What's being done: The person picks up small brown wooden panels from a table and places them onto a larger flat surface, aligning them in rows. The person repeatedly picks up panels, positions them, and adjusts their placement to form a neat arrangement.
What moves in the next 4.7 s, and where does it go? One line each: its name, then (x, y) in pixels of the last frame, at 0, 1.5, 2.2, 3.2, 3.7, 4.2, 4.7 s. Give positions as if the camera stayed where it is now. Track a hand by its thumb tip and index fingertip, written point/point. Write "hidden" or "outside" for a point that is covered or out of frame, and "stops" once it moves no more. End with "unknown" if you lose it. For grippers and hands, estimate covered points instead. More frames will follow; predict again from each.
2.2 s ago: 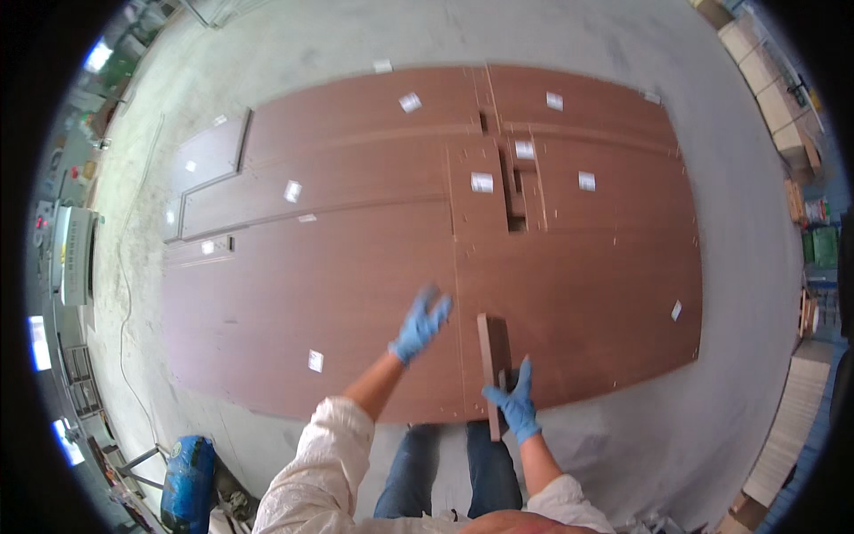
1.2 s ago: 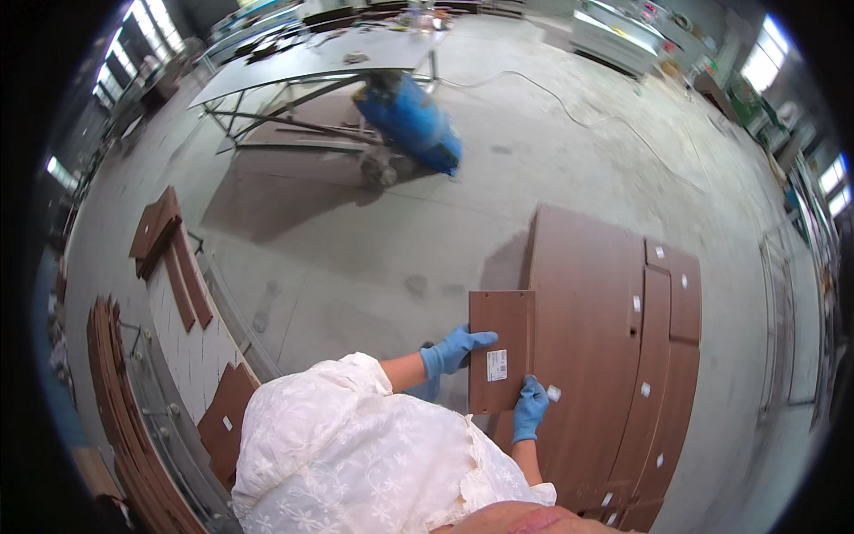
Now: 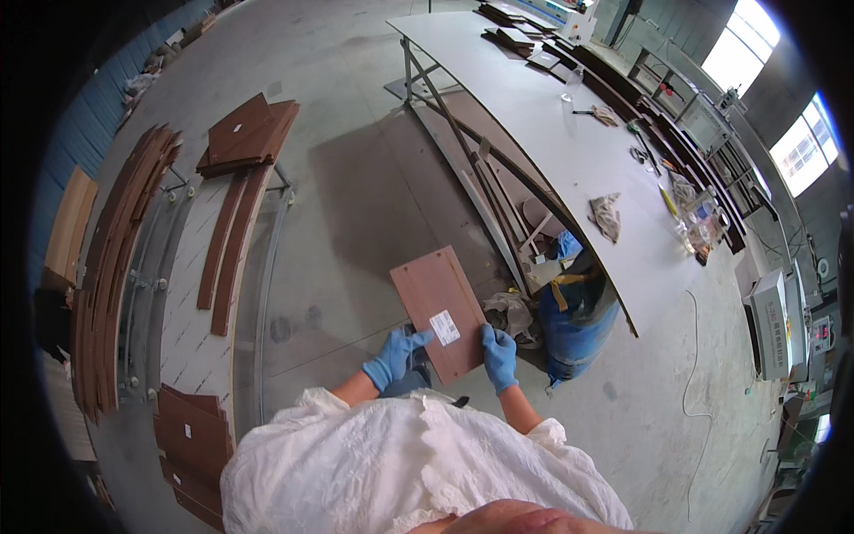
short brown wooden panel with label: (440, 314) (485, 69) (548, 75) (561, 89) (558, 67) stops
small stack of brown panels: hidden (516, 36) (516, 36) (509, 34) (488, 28) (482, 27) (500, 35)
long plain brown wooden panel: hidden (530, 73) (530, 73) (530, 73) (530, 73) (517, 60) (548, 67)
left hand: (429, 330)/(436, 322) (458, 51)/(463, 60) (497, 35)/(492, 51) (498, 37)/(498, 43) (472, 30)/(474, 37) (467, 29)/(470, 35) (493, 39)/(493, 43)
right hand: (484, 325)/(480, 340) (506, 78)/(500, 83) (558, 81)/(554, 86) (561, 92)/(563, 98) (525, 54)/(541, 48) (515, 54)/(531, 49) (526, 49)/(543, 59)

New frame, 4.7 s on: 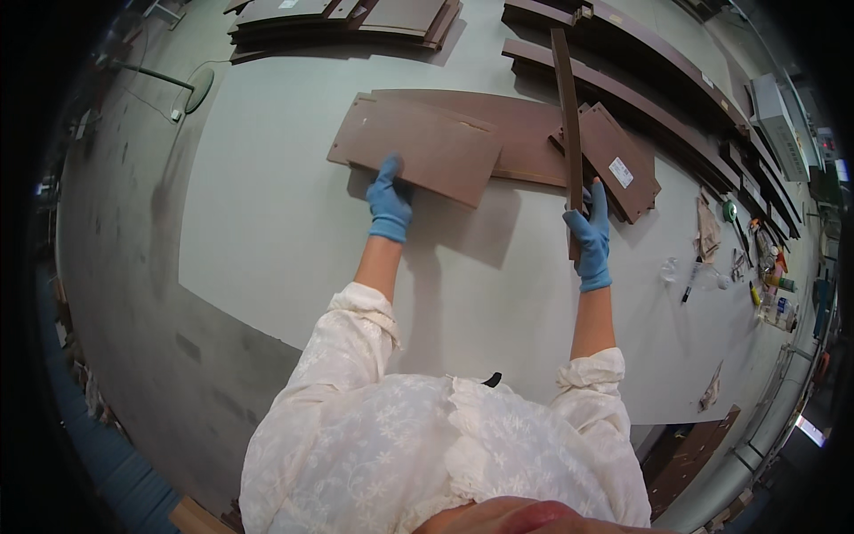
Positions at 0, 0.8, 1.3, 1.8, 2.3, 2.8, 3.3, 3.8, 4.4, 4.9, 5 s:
small stack of brown panels: (416, 150) (424, 139) (426, 141) (443, 105) stops
long plain brown wooden panel: (570, 140) (525, 146) (562, 167) (440, 112) (414, 134) (414, 144) (410, 140) (428, 114) stops
long grooved brown panel with label: (287, 7) (287, 7) (287, 7) (287, 7) (287, 7) (288, 5) (278, 14) (353, 151) (387, 170) (390, 153) (389, 147)
left hand: (394, 157)/(393, 150) (401, 151)/(410, 150) (404, 138)/(404, 151) (370, 154)/(381, 160) (295, 54)/(295, 65) (322, 6)/(314, 34) (284, 23)/(286, 22) (419, 206)/(419, 195) (418, 222)/(432, 235) (368, 165)/(384, 174) (367, 161)/(384, 166)
right hand: (566, 213)/(593, 181) (540, 240)/(539, 200) (550, 238)/(564, 209) (472, 194)/(496, 145) (462, 188)/(462, 134) (465, 199)/(466, 144) (455, 188)/(467, 139) (438, 195)/(435, 195) (482, 204)/(472, 208) (511, 178)/(498, 182) (512, 172)/(498, 178)

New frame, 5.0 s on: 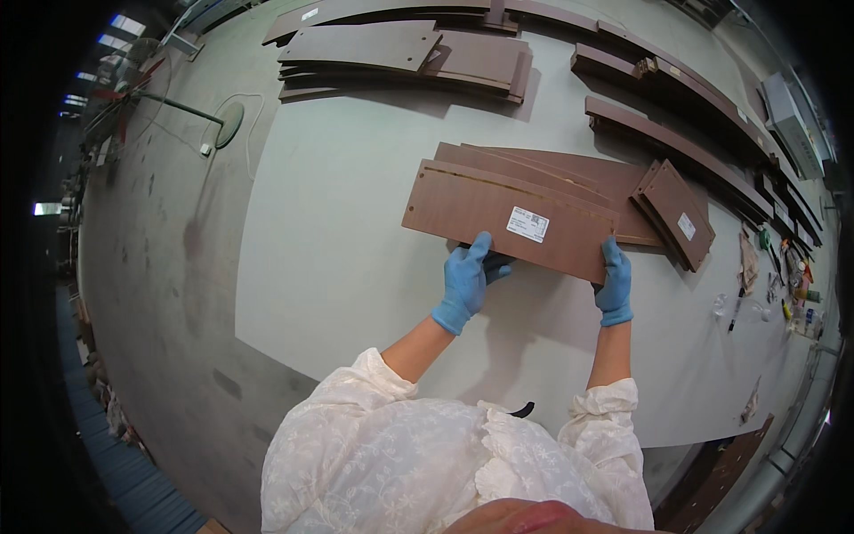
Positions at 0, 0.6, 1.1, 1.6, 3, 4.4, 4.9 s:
long grooved brown panel with label: (511, 220) (539, 240) (614, 348) (669, 472) outside outside outside
left hand: (484, 231)/(492, 232) (459, 220)/(475, 219) (534, 296)/(549, 294) (644, 430)/(645, 420) outside outside outside
right hand: (610, 239)/(593, 242) (594, 255)/(572, 247) (634, 347)/(616, 339) (621, 468)/(656, 462) outside outside outside

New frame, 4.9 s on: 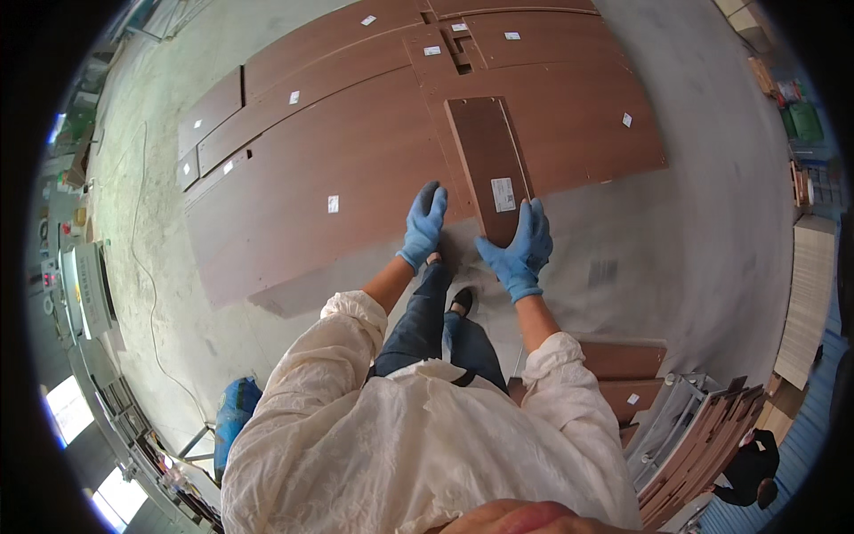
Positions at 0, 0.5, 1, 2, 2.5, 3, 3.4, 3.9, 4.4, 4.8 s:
long grooved brown panel with label: (490, 167) (478, 76) (461, 49) stops
left hand: (443, 194)/(436, 184) (450, 144)/(435, 124) (459, 137)/(444, 116) stops
right hand: (481, 239)/(524, 200) (475, 115)/(499, 93) (456, 75)/(472, 57) (452, 73)/(469, 57) (450, 70)/(467, 54) (449, 69)/(465, 55) (449, 69)/(466, 54) (422, 88)/(423, 71) (418, 88)/(422, 72) (414, 77)/(415, 64)

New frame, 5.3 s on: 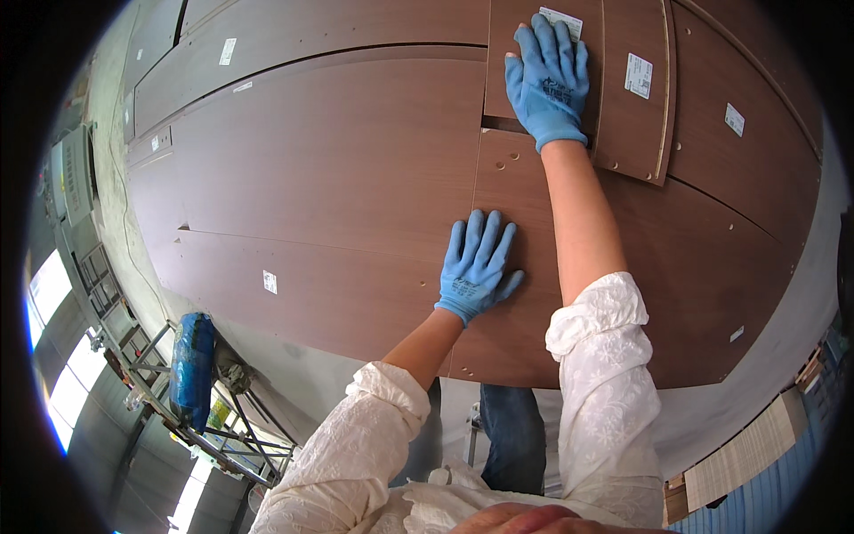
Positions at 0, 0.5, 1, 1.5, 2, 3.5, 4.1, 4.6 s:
long grooved brown panel with label: (636, 75) (636, 75) (636, 75) (636, 77) (635, 70) (638, 222) (639, 222) (646, 218)
wide brown panel with label and holes: (544, 40) (546, 34) (550, 21) (549, 44) (549, 44) (553, 44) (557, 60) hidden
left hand: (516, 272)/(511, 225) (516, 272)/(511, 225) (515, 271)/(508, 224) (516, 268)/(508, 220) (516, 266)/(508, 220) (553, 144)/(540, 78) (557, 165)/(538, 102) unknown
right hand: (509, 57)/(520, 29) (511, 107)/(531, 52) (512, 107)/(529, 58) (597, 160)/(635, 126) (580, 128)/(659, 108) (570, 279)/(618, 279) (573, 277)/(619, 277) (578, 276)/(621, 275)

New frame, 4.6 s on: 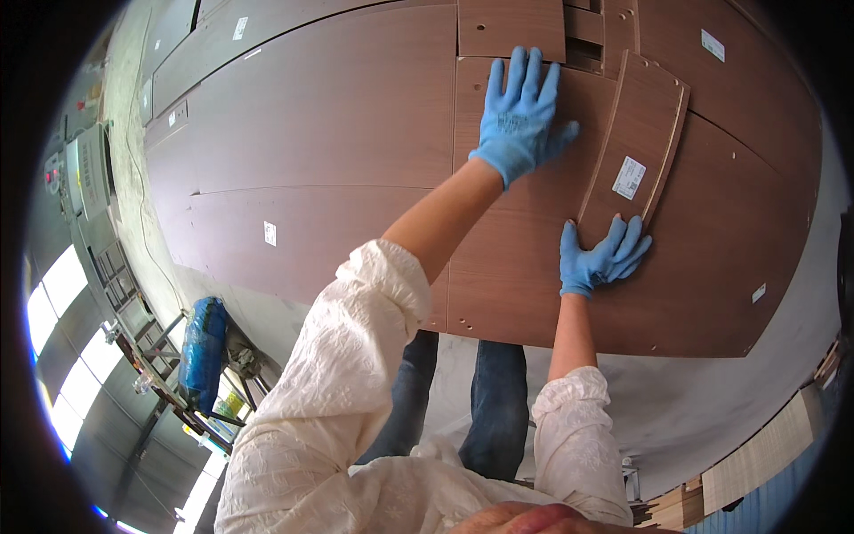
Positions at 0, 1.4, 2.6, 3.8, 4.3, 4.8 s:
long grooved brown panel with label: (635, 154) (638, 147) (199, 430) (238, 489) (269, 503) (275, 501)
right hand: (572, 221)/(617, 215) (573, 218)/(631, 204) (252, 456)/(266, 444) (227, 472)/(227, 467) (256, 488)/(258, 484) (264, 489)/(262, 484)

